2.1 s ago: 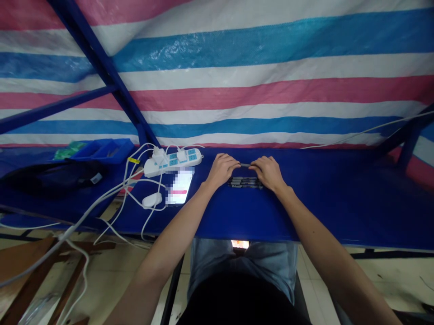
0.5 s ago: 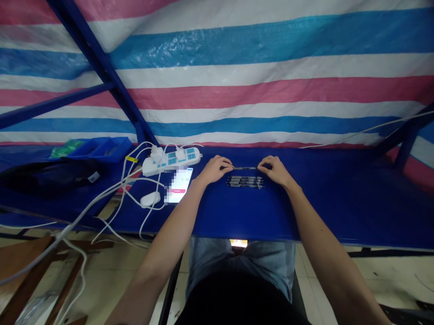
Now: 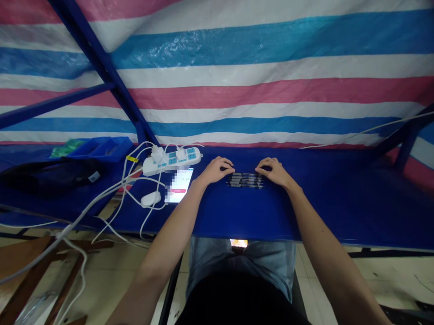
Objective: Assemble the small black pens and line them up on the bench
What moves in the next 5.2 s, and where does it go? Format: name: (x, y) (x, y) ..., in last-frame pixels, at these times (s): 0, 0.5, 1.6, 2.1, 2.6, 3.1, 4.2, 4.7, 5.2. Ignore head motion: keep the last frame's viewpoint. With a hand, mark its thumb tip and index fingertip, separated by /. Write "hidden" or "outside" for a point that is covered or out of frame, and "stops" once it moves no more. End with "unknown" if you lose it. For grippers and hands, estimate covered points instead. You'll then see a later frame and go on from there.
small black pen: (245, 186) (245, 186) (245, 182) (246, 164) stops
left hand: (234, 170)/(234, 173) (235, 167)/(235, 170) (237, 161)/(238, 168) (237, 161)/(236, 168) (238, 159)/(236, 168) (235, 157)/(232, 168) (241, 163)/(240, 167) stops
right hand: (254, 169)/(256, 171) (251, 185)/(254, 183) (256, 173)/(256, 172) (258, 164)/(255, 166) (258, 164)/(253, 165) (253, 167)/(247, 162) (253, 166)/(250, 165) stops

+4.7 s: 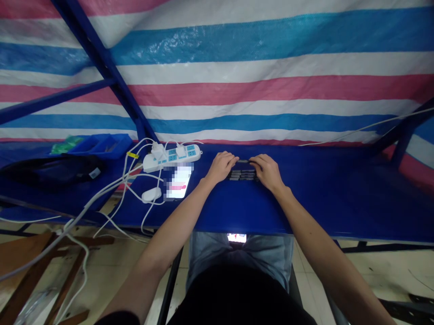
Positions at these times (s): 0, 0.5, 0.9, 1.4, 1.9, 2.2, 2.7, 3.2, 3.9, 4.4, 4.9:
small black pen: (243, 162) (244, 161) (245, 163) (245, 163) (245, 162) (246, 160) (251, 157) (252, 158) (245, 161) (244, 163) (245, 168)
left hand: (238, 157)/(235, 167) (238, 158)/(235, 165) (242, 164)/(242, 161) (241, 162)/(241, 161) (241, 161)/(241, 164) (239, 159)/(239, 159) (238, 160)/(238, 158) (238, 160)/(238, 157) (232, 160)/(235, 160) (233, 161)/(234, 163) (232, 161)/(233, 166)
right hand: (252, 162)/(248, 161) (252, 163)/(248, 162) (250, 164)/(248, 165) (251, 163)/(249, 165) (252, 163)/(249, 165) (253, 158)/(255, 161) (274, 146)/(263, 156) (275, 145)/(262, 156) (257, 161)/(257, 160) (259, 163)/(257, 162) (257, 161)/(257, 165)

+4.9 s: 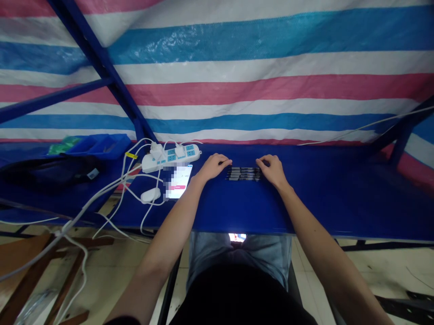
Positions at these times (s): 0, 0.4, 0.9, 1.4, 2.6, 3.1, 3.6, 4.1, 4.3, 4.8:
small black pen: (244, 179) (243, 179) (242, 179) (243, 176) (245, 163) stops
left hand: (232, 161)/(232, 165) (235, 163)/(235, 166) (236, 163)/(236, 166) (236, 159)/(238, 163) (238, 160)/(237, 166) (237, 156)/(231, 170) (239, 159)/(238, 160) (239, 156)/(232, 170) stops
right hand: (256, 160)/(256, 165) (241, 183)/(247, 180) (242, 185)/(244, 183) (246, 174)/(247, 173) (252, 164)/(249, 165) (252, 163)/(248, 164) stops

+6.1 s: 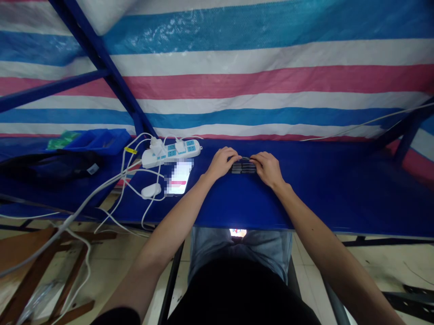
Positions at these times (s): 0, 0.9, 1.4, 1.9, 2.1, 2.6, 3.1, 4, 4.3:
left hand: (242, 156)/(239, 161) (242, 158)/(242, 157) (241, 159)/(241, 160) (236, 151)/(236, 155) (238, 153)/(237, 156) (239, 154)/(238, 156) (238, 153)/(238, 155) (237, 154)/(237, 155) (233, 154)/(236, 153)
right hand: (251, 160)/(249, 161) (252, 159)/(250, 160) (253, 159)/(250, 163) (274, 141)/(259, 151) (273, 142)/(259, 153) (276, 141)/(261, 154) (281, 139)/(259, 151) (269, 145)/(257, 151) (258, 154)/(260, 156)

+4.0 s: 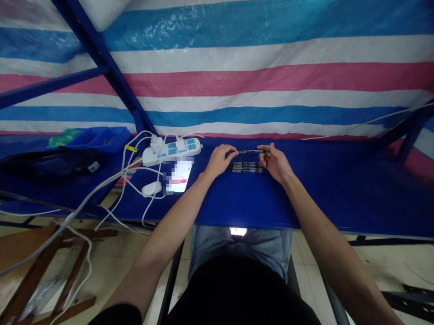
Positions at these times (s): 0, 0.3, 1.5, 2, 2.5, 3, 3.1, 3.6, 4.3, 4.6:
small black pen: (252, 152) (248, 153) (246, 160) stops
small black pen: (246, 171) (246, 171) (246, 169) (247, 154) stops
left hand: (238, 152)/(238, 153) (234, 152)/(237, 151) (236, 152)/(239, 153) (240, 154)/(241, 153) (239, 154)/(239, 158) (240, 152)/(236, 161) (241, 152)/(235, 161) (240, 148)/(233, 160) (243, 152)/(237, 162) (243, 151)/(237, 163)
right hand: (270, 143)/(258, 149) (259, 153)/(261, 154) (245, 168)/(248, 169) (255, 157)/(250, 157) stops

